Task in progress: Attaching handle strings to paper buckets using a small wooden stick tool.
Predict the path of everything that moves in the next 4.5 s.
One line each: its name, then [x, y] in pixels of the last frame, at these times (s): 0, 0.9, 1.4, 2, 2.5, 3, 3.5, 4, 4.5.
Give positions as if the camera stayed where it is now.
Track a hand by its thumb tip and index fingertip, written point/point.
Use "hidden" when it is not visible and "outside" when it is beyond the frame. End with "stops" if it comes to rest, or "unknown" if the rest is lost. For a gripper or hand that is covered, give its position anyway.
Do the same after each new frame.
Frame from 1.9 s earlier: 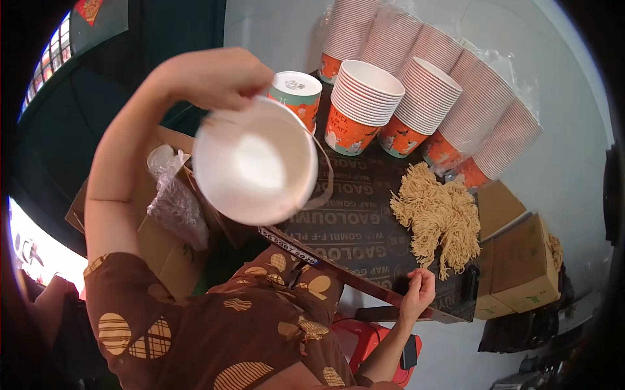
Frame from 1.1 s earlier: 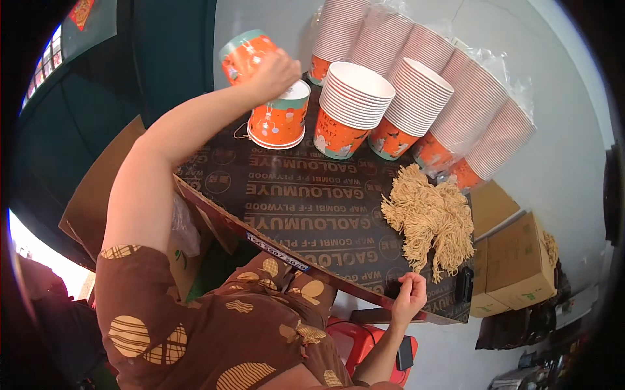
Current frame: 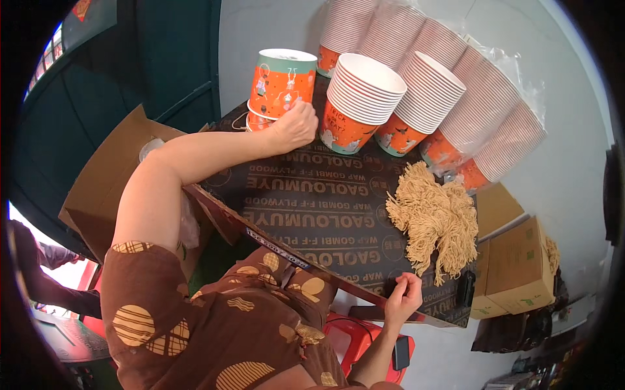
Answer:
orange paper bucket: [282, 84] [274, 93] [274, 107] [284, 100] [280, 99] [280, 113] [282, 115] [279, 120] [279, 120]
left hand: [307, 126]/[302, 121] [287, 136]/[284, 132] [307, 94]/[271, 63] [311, 86]/[280, 57] [290, 87]/[291, 48] [282, 108]/[293, 69] [289, 109]/[289, 75] [235, 165]/[239, 157] [233, 197]/[237, 195]
right hand: [403, 279]/[403, 276] [405, 278]/[405, 275] [405, 277]/[405, 274] [404, 277]/[404, 273] [403, 277]/[404, 274] [404, 277]/[404, 273] [410, 274]/[407, 273] [418, 270]/[415, 270] [415, 269]/[412, 269]

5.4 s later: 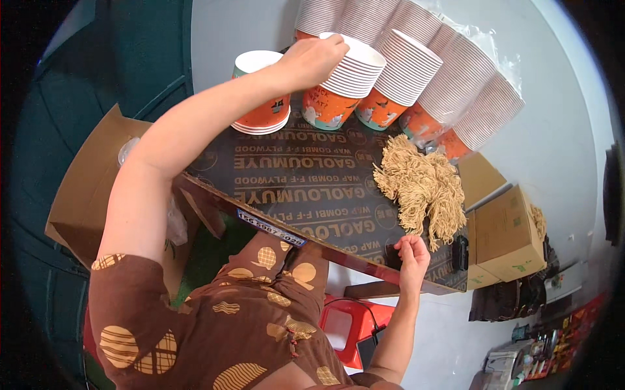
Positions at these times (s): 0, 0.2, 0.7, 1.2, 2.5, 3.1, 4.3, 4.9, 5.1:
orange paper bucket: [357, 52] [362, 53] [363, 54] [365, 56] [342, 140] [353, 154] [362, 159] stops
left hand: [334, 56]/[339, 51] [337, 55]/[336, 56] [344, 55]/[341, 54] [352, 54]/[347, 50] [370, 179]/[373, 169] [320, 144]/[338, 141] [341, 194]/[343, 184] [345, 196]/[343, 183] [346, 198]/[342, 184]
right hand: [404, 239]/[401, 240] [403, 242]/[399, 241] [400, 245]/[397, 246] [398, 247]/[395, 247] [398, 247]/[394, 248] [400, 247]/[397, 247] [370, 179]/[365, 182] [361, 188]/[355, 189] [358, 190]/[353, 191]

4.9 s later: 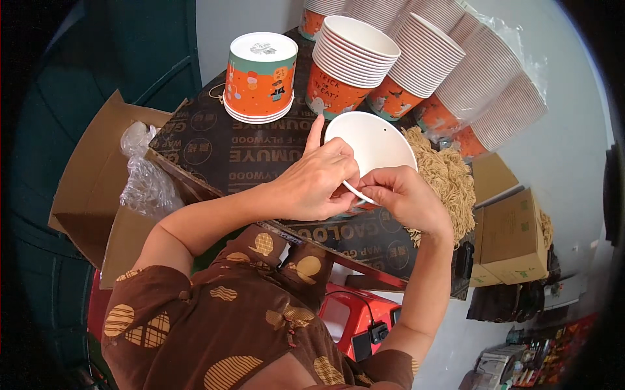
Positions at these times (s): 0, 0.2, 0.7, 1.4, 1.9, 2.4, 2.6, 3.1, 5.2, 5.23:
left hand: [347, 198]/[346, 185] [348, 200]/[345, 186] [343, 201]/[344, 188] [324, 198]/[330, 190] [335, 250]/[341, 237] [331, 235]/[337, 227] [332, 232]/[336, 226] [328, 234]/[331, 228] [285, 165]/[311, 140] [307, 181]/[333, 155]
right hand: [365, 191]/[359, 190] [362, 193]/[356, 193] [358, 195]/[357, 199] [395, 205]/[397, 207] [349, 246]/[344, 246] [343, 231]/[337, 233] [342, 229]/[336, 232] [343, 228]/[334, 235] [405, 251]/[400, 245] [404, 251]/[399, 244]

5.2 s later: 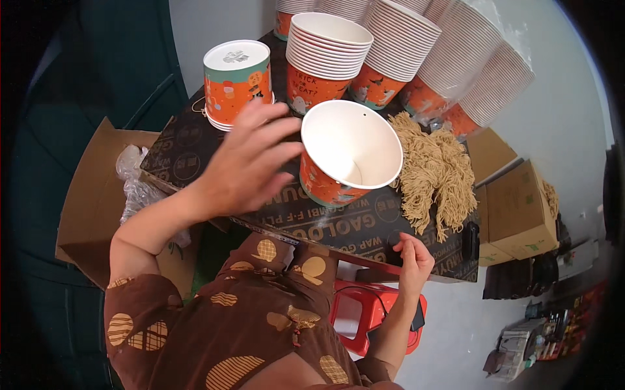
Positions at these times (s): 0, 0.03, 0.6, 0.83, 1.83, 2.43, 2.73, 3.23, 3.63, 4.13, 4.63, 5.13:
tan handle string: hidden hidden hidden hidden hidden hidden hidden [374, 234] [355, 249] [334, 251] [352, 211] [352, 207]
left hand: [270, 168]/[289, 140] [294, 181]/[314, 152] [333, 176]/[336, 169] [332, 180]/[346, 164] [272, 194]/[281, 189] [270, 195]/[278, 189] unknown
right hand: [408, 241]/[402, 235] [407, 241]/[401, 235] [430, 231]/[430, 231] [430, 223]/[432, 221] [434, 209]/[434, 205] [426, 198]/[426, 193] [423, 198]/[424, 196] [338, 266]/[338, 263] [324, 251]/[326, 256] [306, 256]/[308, 257] [347, 215]/[350, 225] [347, 217]/[351, 227]

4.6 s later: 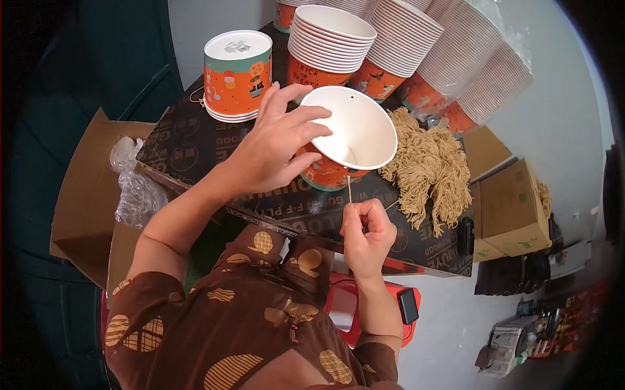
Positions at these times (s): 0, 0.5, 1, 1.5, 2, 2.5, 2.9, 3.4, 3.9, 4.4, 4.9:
orange paper bucket: [345, 137] [342, 142] [341, 145] [338, 146] [338, 151] [313, 152] [312, 152] [312, 151] [318, 151] stops
tan handle string: [352, 203] [351, 199] [351, 193] [350, 188] [361, 192] [367, 179] [369, 179] [380, 180] [375, 170] [376, 171] [371, 178]
left hand: [313, 150]/[322, 133] [320, 168]/[318, 161] [317, 172]/[329, 164] [342, 173]/[343, 172] [347, 180]/[338, 178] [359, 183]/[349, 186] [362, 183]/[357, 186] [364, 186]/[366, 183] stops
right hand: [347, 207]/[349, 217] [346, 208]/[350, 219] [348, 201]/[350, 211] [347, 196]/[351, 204] [375, 200]/[368, 200] [371, 183]/[370, 183] [369, 195]/[369, 196] [384, 189]/[386, 187] [390, 168]/[395, 157] [373, 184]/[379, 178] [372, 189]/[377, 180]

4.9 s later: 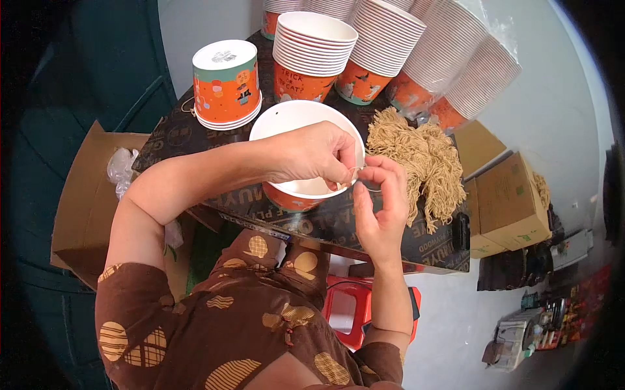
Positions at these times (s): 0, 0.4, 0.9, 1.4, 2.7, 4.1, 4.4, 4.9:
left hand: [350, 184]/[348, 179] [351, 183]/[349, 174] [345, 174]/[345, 170] [345, 170]/[346, 163] [349, 176]/[348, 161] [349, 169]/[348, 160] [345, 164]/[342, 158] [335, 159]/[331, 161]
right hand: [357, 188]/[361, 178] [360, 192]/[364, 183] [369, 187]/[366, 189] [358, 169]/[360, 164] [353, 171]/[347, 157] [361, 180]/[364, 174] [363, 189]/[365, 185] [359, 200]/[361, 196]

